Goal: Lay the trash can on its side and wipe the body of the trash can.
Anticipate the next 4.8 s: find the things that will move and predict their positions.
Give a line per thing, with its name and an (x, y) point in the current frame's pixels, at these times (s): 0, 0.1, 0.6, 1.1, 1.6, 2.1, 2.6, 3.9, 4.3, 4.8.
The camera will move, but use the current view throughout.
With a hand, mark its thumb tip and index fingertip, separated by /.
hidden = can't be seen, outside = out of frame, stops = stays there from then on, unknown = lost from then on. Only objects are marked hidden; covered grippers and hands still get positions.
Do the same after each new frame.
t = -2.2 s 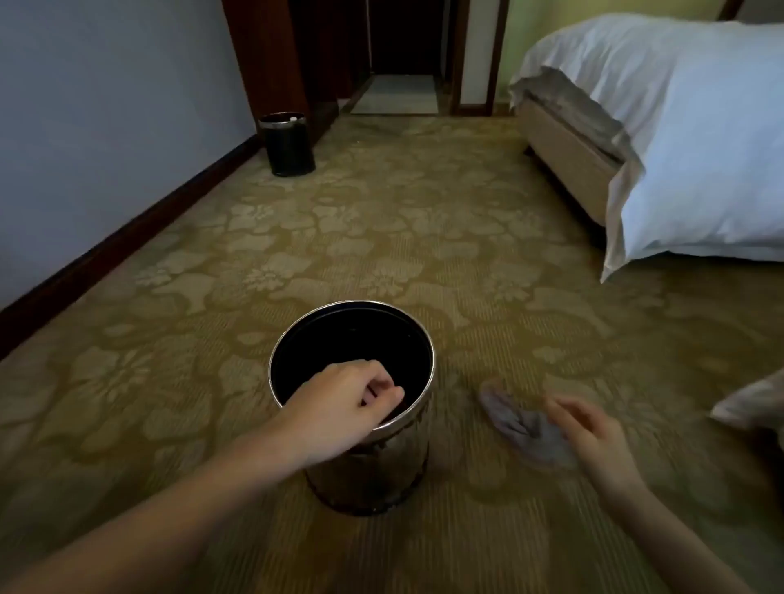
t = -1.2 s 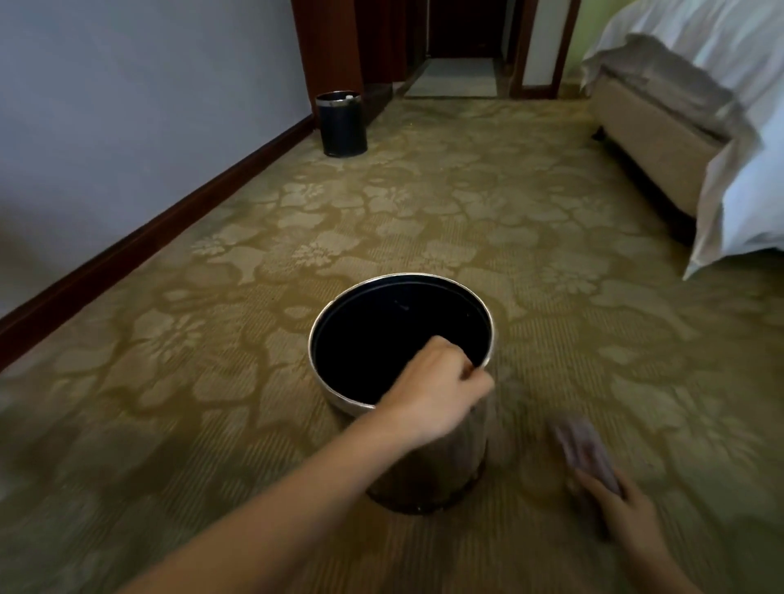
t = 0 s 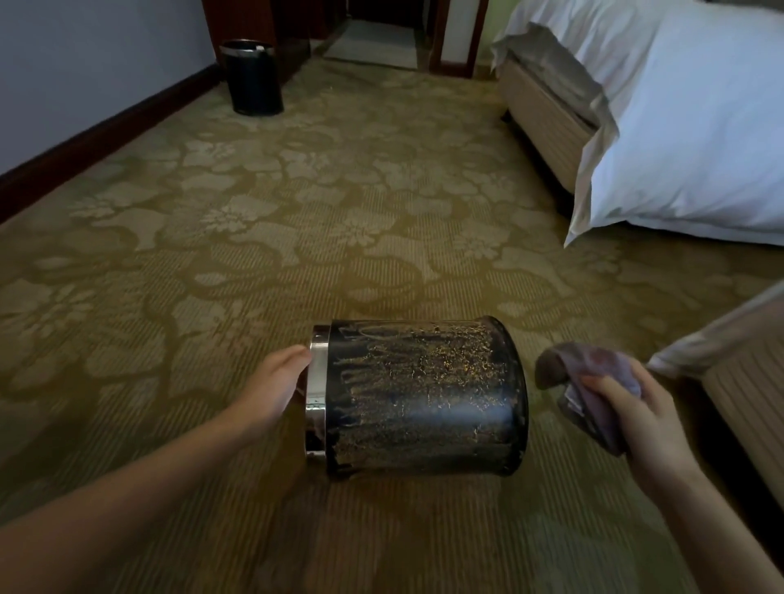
black trash can with silver rim: (419, 397) (417, 397) (416, 399) (416, 402) (413, 403) (418, 406) (418, 412) (418, 428) (428, 427) (417, 433)
purple-gray cloth: (593, 389) (591, 392) (601, 385) (524, 373) (496, 358) (375, 355) (518, 361) (529, 383) (328, 382) (526, 382)
left hand: (309, 348)/(329, 365) (309, 348)/(327, 365) (310, 354)/(325, 376) (312, 358)/(326, 378) (312, 366)/(328, 393) (309, 371)/(327, 397) (313, 388)/(325, 419) (306, 398)/(324, 423) (308, 386)/(330, 404) (307, 402)/(325, 436)
right hand: (588, 373)/(581, 355) (589, 375)/(580, 360) (584, 366)/(588, 354) (517, 385)/(515, 376) (484, 374)/(502, 387) (359, 382)/(362, 367) (517, 386)/(523, 380) (517, 414)/(524, 423) (325, 409)/(332, 395) (515, 417)/(525, 418)

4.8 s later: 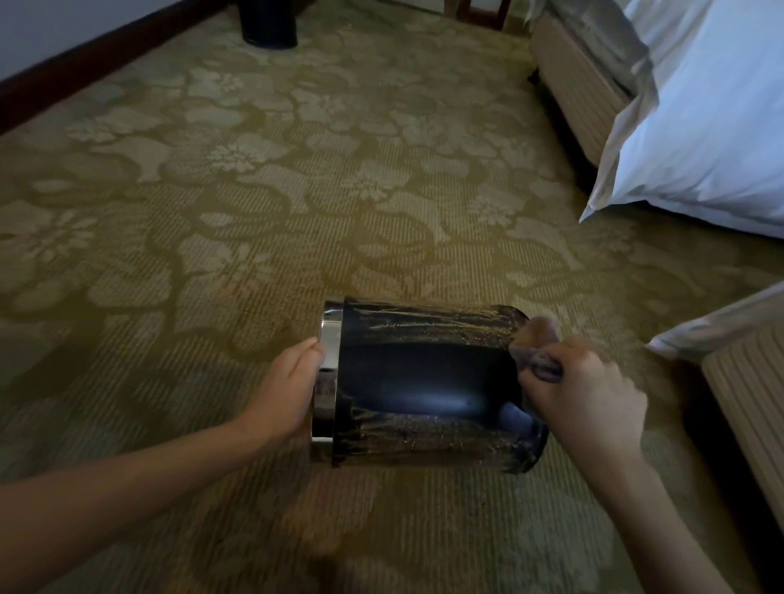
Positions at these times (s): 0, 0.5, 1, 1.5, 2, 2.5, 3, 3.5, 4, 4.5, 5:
black trash can with silver rim: (429, 385) (434, 393) (432, 402) (433, 361) (430, 331) (426, 332) (436, 340) (430, 345) (440, 352) (431, 359) (441, 364)
purple-gray cloth: (537, 348) (364, 336) (544, 372) (552, 373) (499, 333) (512, 332) (355, 319) (525, 337) (372, 317) (529, 342) (359, 321)
left hand: (321, 346)/(339, 379) (318, 359)/(346, 380) (322, 350)/(342, 377) (313, 297)/(342, 313) (332, 305)/(357, 341) (331, 307)/(363, 337) (328, 319)/(352, 353) (332, 331)/(362, 378) (328, 345)/(346, 381) (327, 362)/(348, 398) (327, 370)/(346, 402)
right hand: (526, 379)/(535, 381) (366, 362)/(374, 347) (528, 389)/(536, 397) (542, 346)/(538, 368) (472, 357)/(484, 353) (496, 354)/(504, 351) (347, 344)/(353, 336) (505, 344)/(518, 351) (372, 341)/(379, 334) (512, 350)/(524, 355) (357, 348)/(365, 337)

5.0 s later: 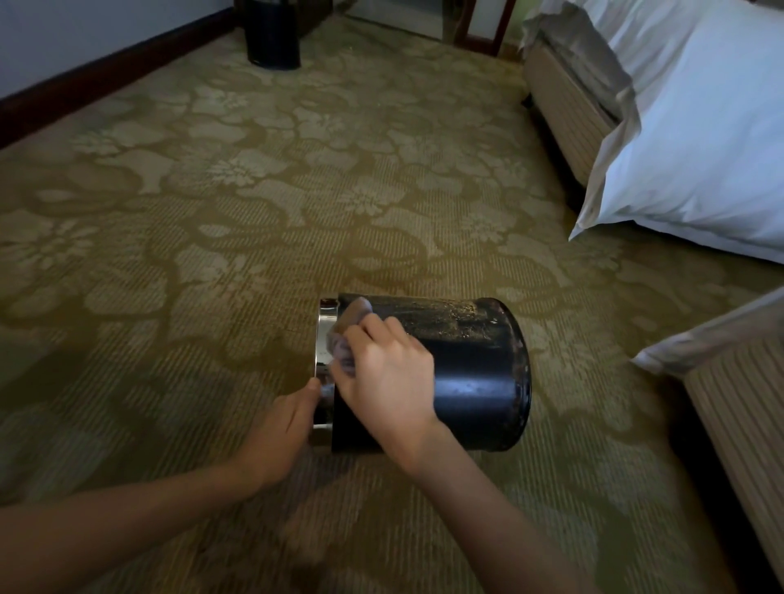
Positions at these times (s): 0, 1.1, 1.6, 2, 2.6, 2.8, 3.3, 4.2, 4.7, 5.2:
black trash can with silver rim: (426, 374) (425, 383) (419, 396) (431, 399) (423, 405) (422, 404) (422, 406) (429, 422) stops
purple-gray cloth: (347, 331) (335, 330) (525, 379) (345, 345) (526, 380) (458, 359) (524, 370) (525, 381) (430, 365) (527, 383)
left hand: (314, 377)/(332, 410) (315, 341)/(334, 358) (319, 374)/(331, 403) (317, 370)/(340, 385) (317, 358)/(337, 383) (318, 357)/(332, 381) (319, 355)/(332, 381) (317, 391)/(326, 421) (319, 375)/(333, 398) (316, 384)/(327, 413)
right hand: (344, 357)/(352, 346) (335, 356)/(346, 344) (512, 382)/(528, 393) (335, 371)/(347, 357) (508, 376)/(526, 388) (437, 369)/(448, 369) (505, 360)/(514, 355) (513, 371)/(527, 379) (404, 358)/(415, 352) (510, 363)/(516, 367)

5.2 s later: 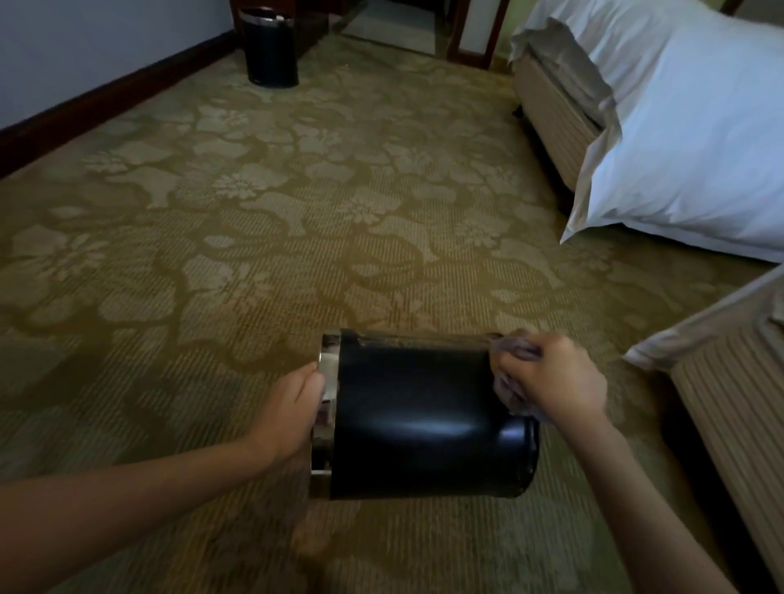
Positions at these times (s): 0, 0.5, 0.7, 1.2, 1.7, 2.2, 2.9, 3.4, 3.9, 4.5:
black trash can with silver rim: (424, 414) (425, 419) (427, 421) (412, 360) (417, 361) (410, 363) (413, 377) (419, 379) (414, 382) (412, 381)
purple-gray cloth: (513, 371) (532, 386) (538, 387) (507, 368) (330, 342) (484, 344) (509, 354) (351, 330) (451, 348) (373, 278)
left hand: (319, 377)/(329, 402) (316, 335)/(340, 356) (311, 336)/(337, 358) (322, 329)/(335, 352) (321, 343)/(332, 363) (324, 349)/(335, 378) (318, 383)/(330, 413) (319, 379)/(330, 404) (319, 387)/(325, 419) (324, 397)/(336, 407)
right hand: (497, 353)/(504, 357) (507, 356)/(508, 364) (510, 357)/(512, 366) (500, 351)/(504, 367) (338, 355)/(344, 347) (469, 357)/(480, 362) (501, 356)/(513, 367) (343, 338)/(355, 333) (421, 347)/(431, 352) (373, 251)/(373, 263)

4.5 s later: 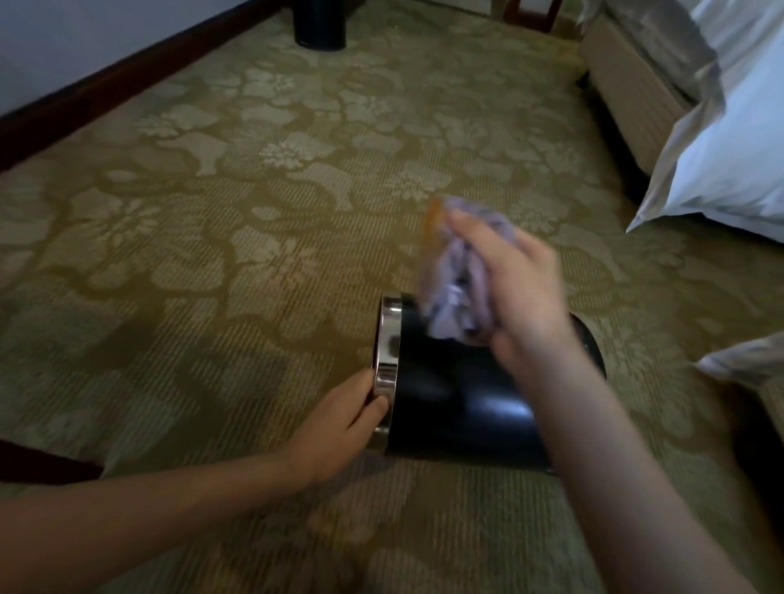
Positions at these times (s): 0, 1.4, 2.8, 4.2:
black trash can with silver rim: (484, 383) (485, 366) (479, 362) (485, 400)
purple-gray cloth: (459, 269) (399, 386) (489, 350) (527, 355)
left hand: (385, 391)/(400, 405) (398, 308)/(416, 329) (403, 308)/(418, 323) (395, 382)/(415, 407)
right hand: (462, 237)/(461, 252) (377, 405)/(387, 387) (474, 385)/(493, 354) (487, 382)/(493, 353)

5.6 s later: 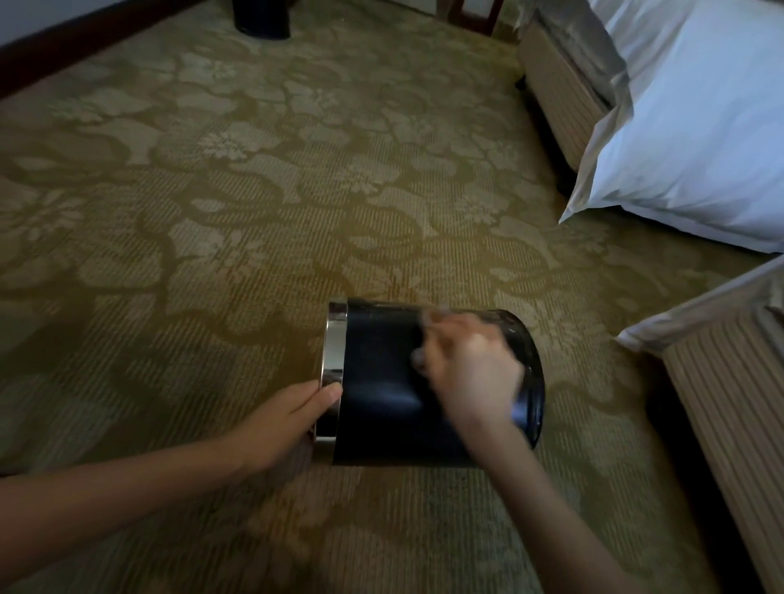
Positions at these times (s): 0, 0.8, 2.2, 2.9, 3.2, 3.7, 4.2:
black trash can with silver rim: (428, 383) (430, 392) (402, 336) (403, 338) (410, 346) (408, 346) (404, 349)
purple-gray cloth: (432, 337) (563, 381) (494, 323) (489, 328) (312, 330) (484, 322) (476, 315)
left hand: (338, 385)/(354, 411) (331, 326)/(350, 345) (310, 322)/(332, 346) (311, 323)/(335, 344) (308, 345)/(332, 358) (309, 340)/(329, 363) (311, 347)/(321, 374)
right hand: (413, 336)/(415, 334) (571, 339)/(537, 343) (486, 331)/(490, 328) (489, 342)/(491, 332) (323, 345)/(323, 331) (480, 343)/(484, 335) (476, 339)/(478, 329)

